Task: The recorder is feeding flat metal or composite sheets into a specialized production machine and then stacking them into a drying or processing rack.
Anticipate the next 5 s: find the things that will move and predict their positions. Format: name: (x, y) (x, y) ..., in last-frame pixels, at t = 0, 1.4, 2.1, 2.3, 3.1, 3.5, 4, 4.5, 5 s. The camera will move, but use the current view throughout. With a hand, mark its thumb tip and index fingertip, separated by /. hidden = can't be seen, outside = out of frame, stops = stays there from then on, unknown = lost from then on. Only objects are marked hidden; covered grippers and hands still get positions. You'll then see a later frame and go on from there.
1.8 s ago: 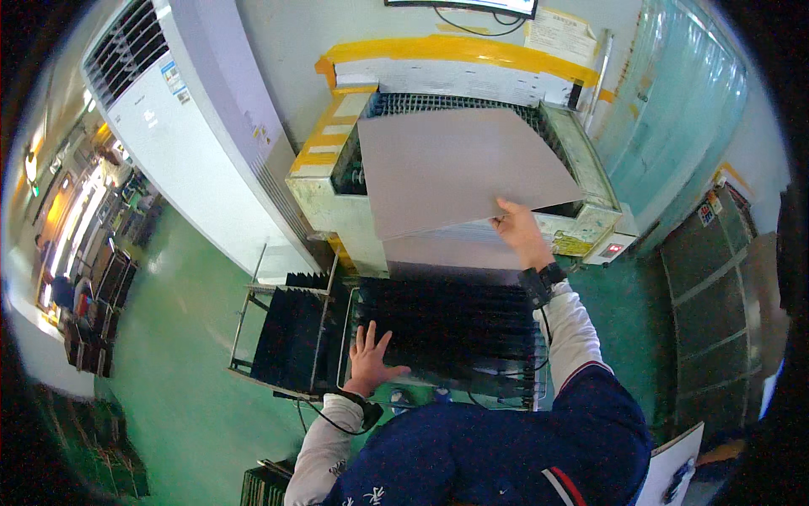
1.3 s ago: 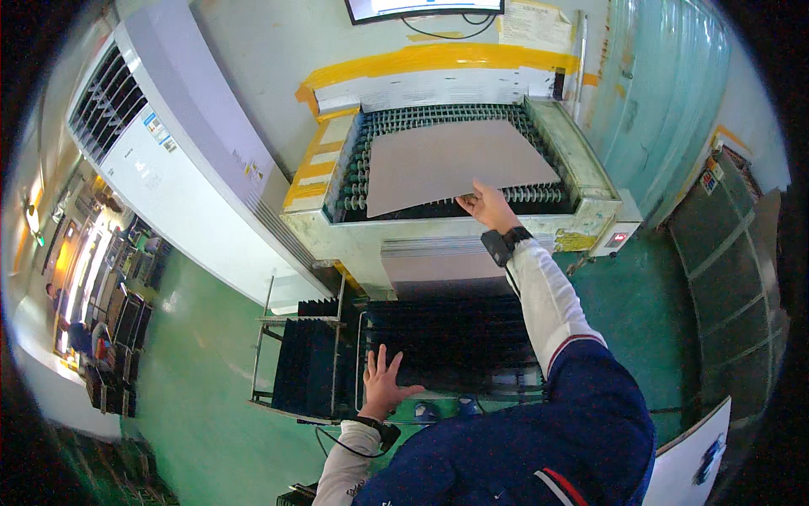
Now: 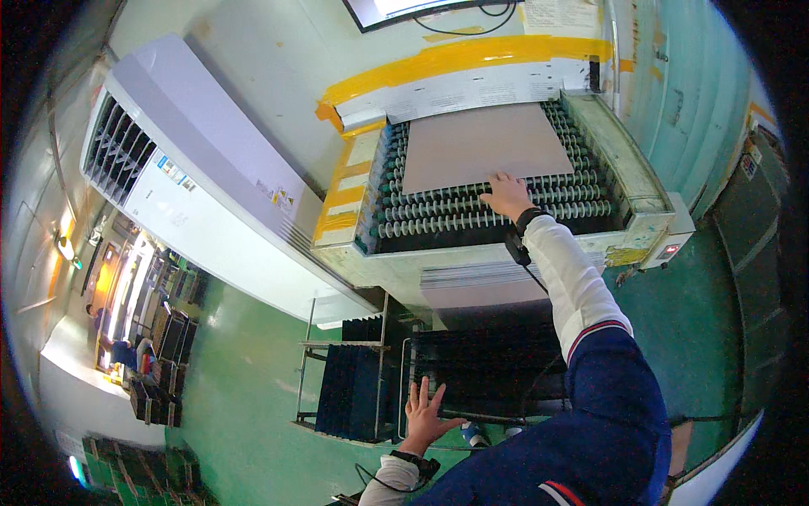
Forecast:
copper-colored flat sheet: (487, 304) (508, 316) (509, 312) (490, 304) (495, 229) (508, 231) (506, 216) (511, 213) (512, 212)
right hand: (482, 197)/(491, 177) (510, 318)/(505, 297) (508, 288)/(508, 286) (494, 268)/(502, 256) (540, 240)/(541, 244) (518, 263)/(514, 267) (505, 255)/(500, 263) (504, 249)/(498, 257) (516, 291)/(513, 275)

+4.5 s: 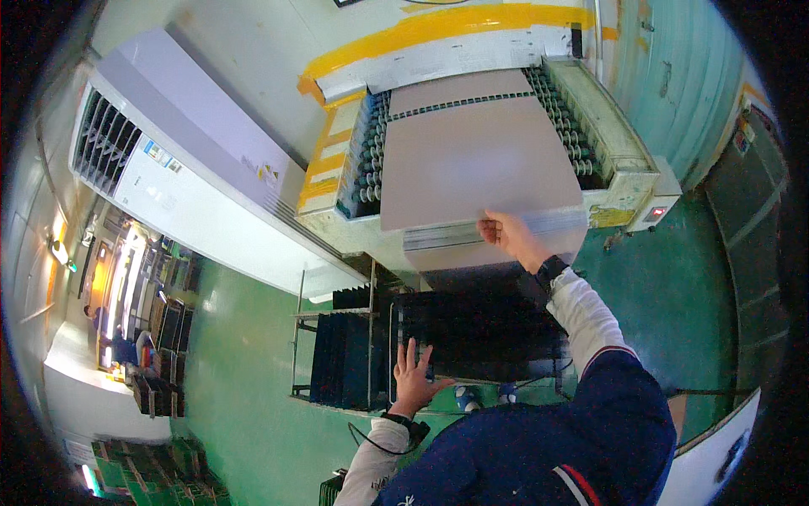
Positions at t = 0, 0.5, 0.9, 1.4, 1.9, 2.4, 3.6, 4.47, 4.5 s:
copper-colored flat sheet: (478, 264) (478, 264) (493, 262) (495, 272) stops
right hand: (487, 210)/(481, 219) (500, 252)/(497, 236) (502, 263)/(497, 243) (500, 264)/(500, 263) stops

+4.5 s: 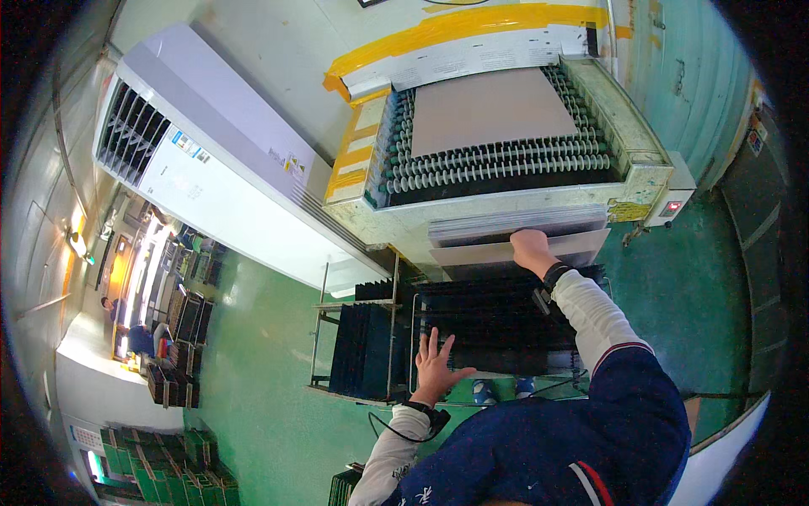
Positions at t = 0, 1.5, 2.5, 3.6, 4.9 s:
copper-colored flat sheet: (516, 257) (515, 253) (513, 253) (457, 161) (490, 159)
right hand: (518, 249)/(519, 248) (518, 246)/(519, 244) (518, 246)/(518, 243) (551, 151)/(550, 149) (514, 199)/(509, 210)

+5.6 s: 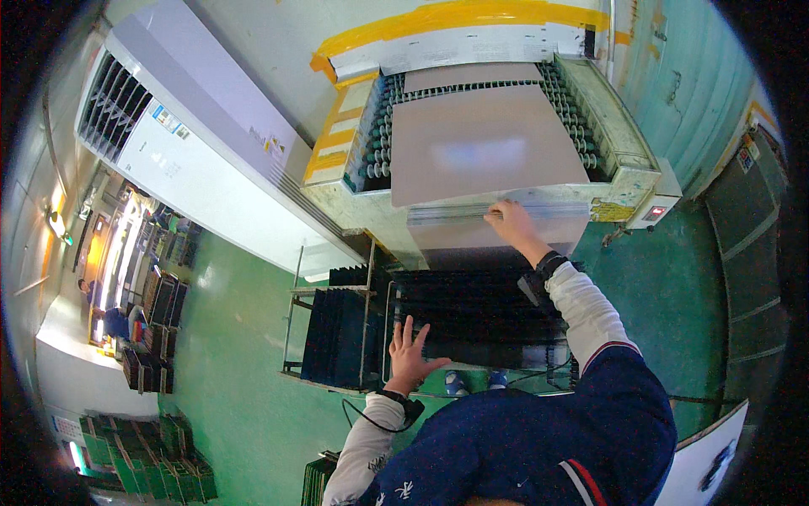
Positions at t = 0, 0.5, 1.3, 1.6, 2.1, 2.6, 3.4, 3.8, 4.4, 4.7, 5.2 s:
right hand: (485, 218)/(492, 209) (500, 245)/(493, 220) (498, 248)/(498, 243) (496, 244)/(495, 242) stops

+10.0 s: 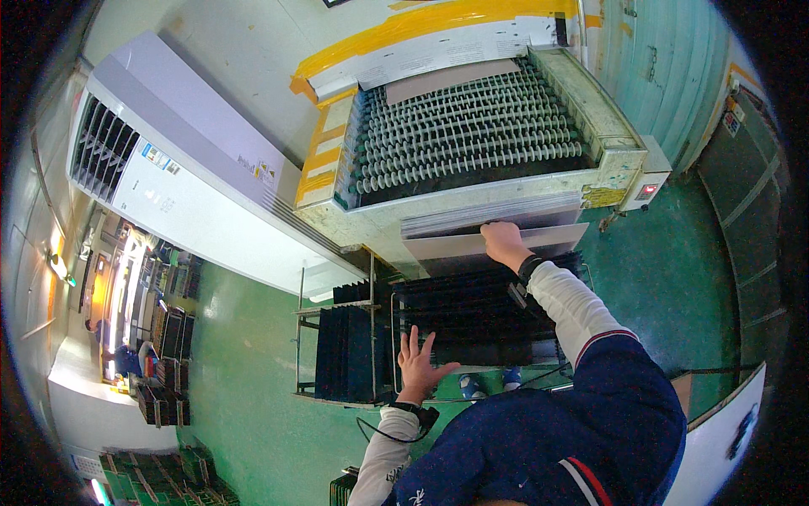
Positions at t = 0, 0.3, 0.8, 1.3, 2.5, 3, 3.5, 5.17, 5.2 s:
right hand: (489, 240)/(489, 238) (489, 240)/(488, 238) (489, 239)/(489, 238) (490, 239)/(489, 237) (487, 233)/(489, 225) (498, 238)/(485, 226) (501, 251)/(484, 229) (575, 223)/(578, 214) (576, 223)/(579, 214)

